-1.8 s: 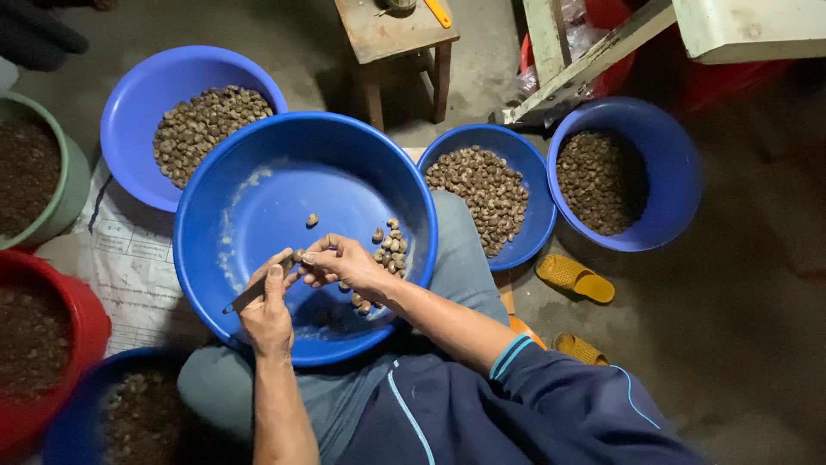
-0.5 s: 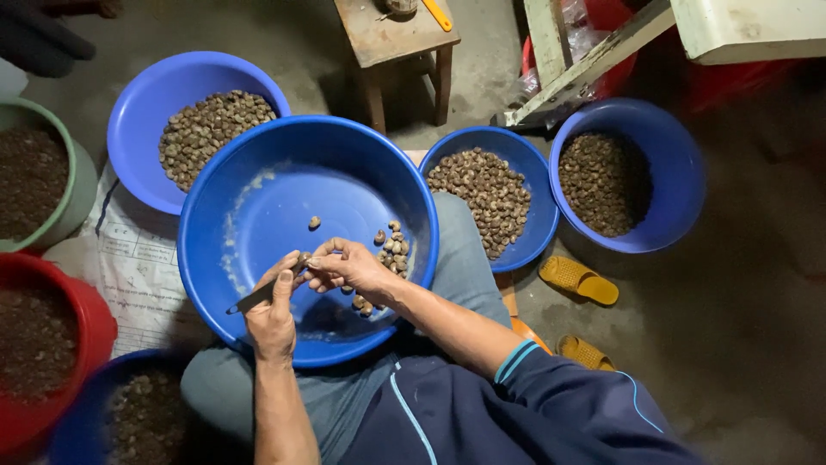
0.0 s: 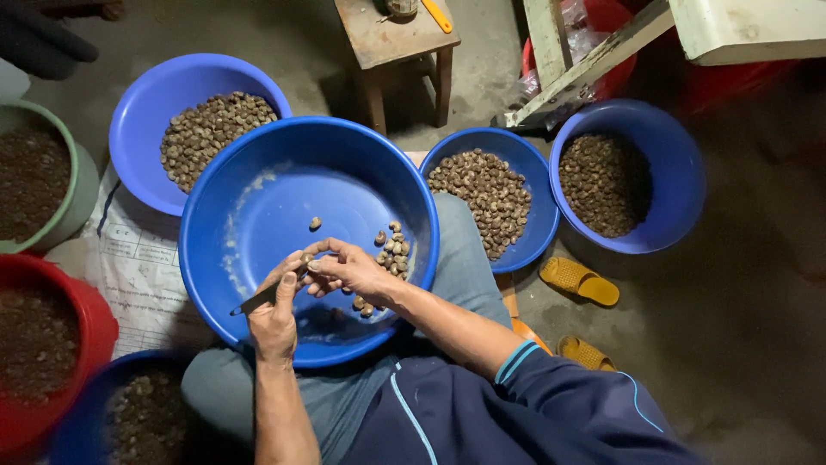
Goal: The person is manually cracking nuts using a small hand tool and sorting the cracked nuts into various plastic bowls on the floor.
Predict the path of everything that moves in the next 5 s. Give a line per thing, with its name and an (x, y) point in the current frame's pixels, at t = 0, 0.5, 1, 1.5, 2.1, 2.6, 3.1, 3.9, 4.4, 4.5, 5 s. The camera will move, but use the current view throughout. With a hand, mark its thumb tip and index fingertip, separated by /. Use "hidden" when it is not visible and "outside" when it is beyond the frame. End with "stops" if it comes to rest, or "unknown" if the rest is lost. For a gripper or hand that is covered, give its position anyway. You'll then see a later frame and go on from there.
small flat metal knife: (266, 293) (266, 295) (265, 294) (270, 289) (225, 299) (204, 322) (226, 300) (254, 291) (255, 293) (254, 295) (250, 289)
brown cashew nut: hidden hidden hidden hidden hidden hidden (282, 276) (298, 262) (298, 261) (299, 263) (433, 186)
left hand: (288, 274)/(293, 262) (287, 275)/(291, 262) (287, 276)/(293, 263) (287, 268)/(294, 261) (232, 282)/(241, 272) (206, 298)/(209, 285) (236, 277)/(241, 268) (270, 273)/(274, 261) (276, 276)/(280, 264) (273, 275)/(276, 263) (268, 269)/(273, 264)
right hand: (314, 264)/(308, 251) (314, 261)/(307, 250) (315, 259)/(306, 249) (318, 262)/(313, 249) (436, 191)/(434, 171) (281, 304)/(268, 296) (287, 277)/(285, 271) (303, 263)/(302, 256) (304, 262)/(302, 254) (303, 264)/(302, 257) (433, 191)/(435, 180)

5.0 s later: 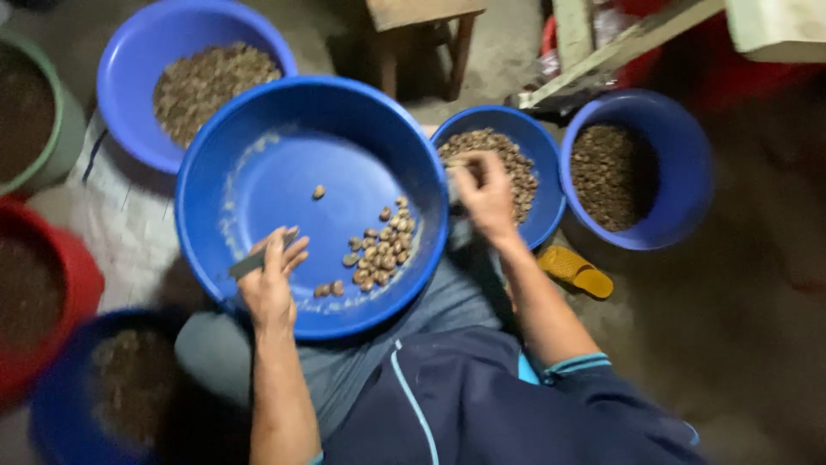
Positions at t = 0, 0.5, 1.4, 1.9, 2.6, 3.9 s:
left hand: (276, 239)/(282, 234) (267, 245)/(273, 237) (284, 241)/(289, 233) (286, 247)/(293, 235) (285, 247)/(291, 236) (262, 245)/(265, 235)
right hand: (455, 170)/(459, 159) (379, 213)/(375, 199) (314, 242)/(317, 244) (312, 238)/(307, 223) (315, 237)/(304, 223) (349, 262)/(326, 236)

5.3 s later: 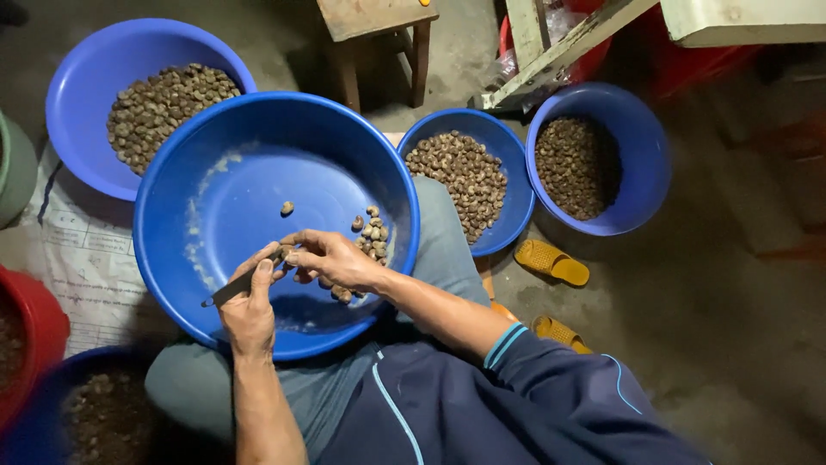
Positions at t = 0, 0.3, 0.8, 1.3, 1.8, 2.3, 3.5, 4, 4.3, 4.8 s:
small flat metal knife: (241, 283) (238, 283) (239, 285) (235, 282) (218, 288) (215, 287) (239, 282) stops
brown cashew nut: (285, 251) (285, 251) (286, 250) (285, 247) (378, 184) hidden hidden hidden hidden hidden
light brown cashew nut: (287, 208) (287, 208) (287, 208) (287, 208) (287, 208) (287, 208) (284, 250) stops
left hand: (266, 261)/(267, 250) (262, 261)/(265, 249) (268, 264)/(269, 251) (266, 260)/(269, 252) (238, 267)/(245, 262) (231, 269)/(237, 259) (264, 260)/(267, 248) stops
right hand: (292, 258)/(287, 244) (290, 262)/(286, 242) (291, 262)/(287, 239) (289, 262)/(286, 239) (385, 184)/(384, 169) (329, 229)/(323, 215) (289, 252)/(289, 243) stops

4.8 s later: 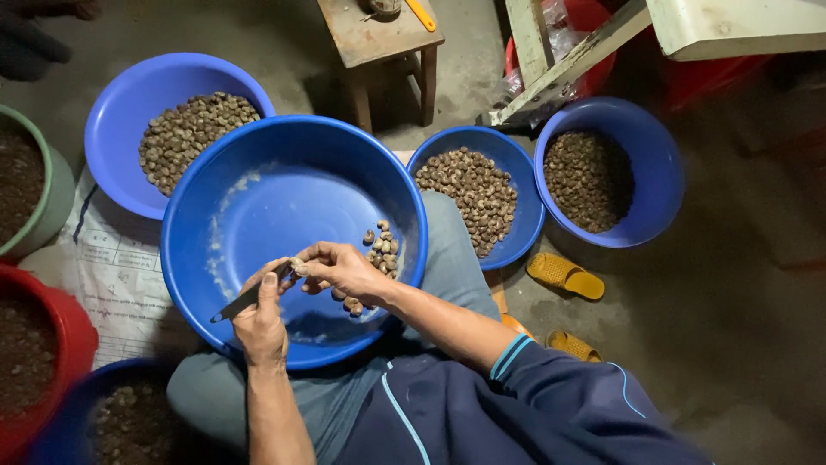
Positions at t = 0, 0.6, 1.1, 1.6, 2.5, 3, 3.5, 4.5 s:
light brown cashew nut: (296, 265) (293, 265) (294, 267) (295, 267) (437, 181) hidden hidden hidden
left hand: (271, 276)/(277, 264) (275, 277)/(280, 267) (271, 279)/(275, 267) (272, 279)/(276, 267) (263, 274)/(267, 272) (254, 286)/(257, 276) (264, 277)/(269, 268) (271, 276)/(274, 267)
right hand: (301, 269)/(298, 262) (297, 271)/(297, 261) (298, 273)/(297, 263) (298, 273)/(298, 264) (427, 194)/(427, 180) (326, 290)/(321, 287) (321, 288)/(315, 286) (296, 285)/(303, 289)

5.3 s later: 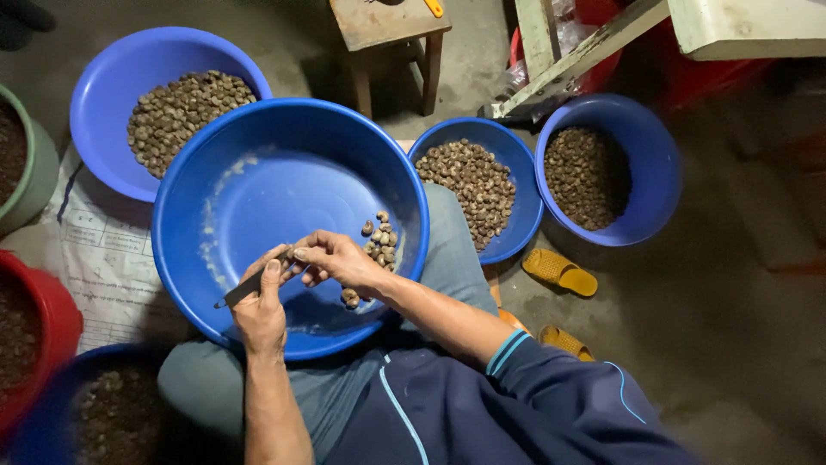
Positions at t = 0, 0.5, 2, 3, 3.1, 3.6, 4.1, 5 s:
left hand: (274, 263)/(277, 250) (275, 262)/(278, 250) (255, 269)/(263, 261) (277, 258)/(279, 248) stops
right hand: (300, 251)/(297, 249) (299, 252)/(298, 250) (414, 191)/(420, 179) (302, 254)/(297, 243) (302, 253)/(295, 241) (299, 252)/(290, 242) (301, 250)/(289, 240) (304, 245)/(303, 242)

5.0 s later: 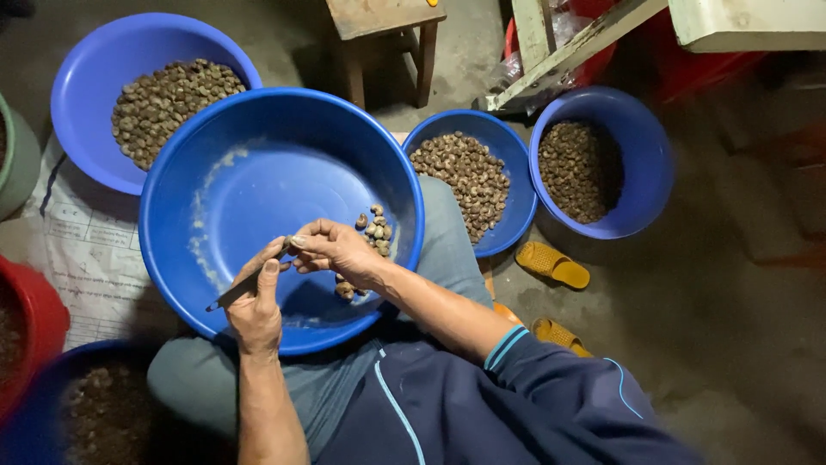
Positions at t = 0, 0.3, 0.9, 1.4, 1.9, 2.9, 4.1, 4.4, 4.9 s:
small flat metal knife: (245, 285) (246, 284) (240, 280) (236, 287) (236, 277) (246, 281) (241, 284) (240, 281) (224, 283)
brown cashew nut: (289, 243) (289, 244) (285, 245) (366, 184) hidden hidden hidden hidden hidden
brown cashew nut: hidden hidden hidden hidden hidden (287, 250) (288, 247) (316, 228) hidden
left hand: (272, 261)/(275, 247) (276, 259)/(277, 247) (264, 258)/(267, 246) (258, 265)/(265, 258) (254, 259)/(260, 252) (270, 259)/(274, 248) (270, 259)/(272, 251) (264, 257)/(270, 254) (243, 264)/(248, 255)
right hand: (299, 240)/(297, 237) (296, 244)/(297, 238) (296, 247)/(292, 242) (369, 190)/(372, 182) (350, 226)/(344, 210) (295, 246)/(291, 238) (290, 258)/(286, 240) (317, 237)/(312, 218) (412, 183)/(408, 168)

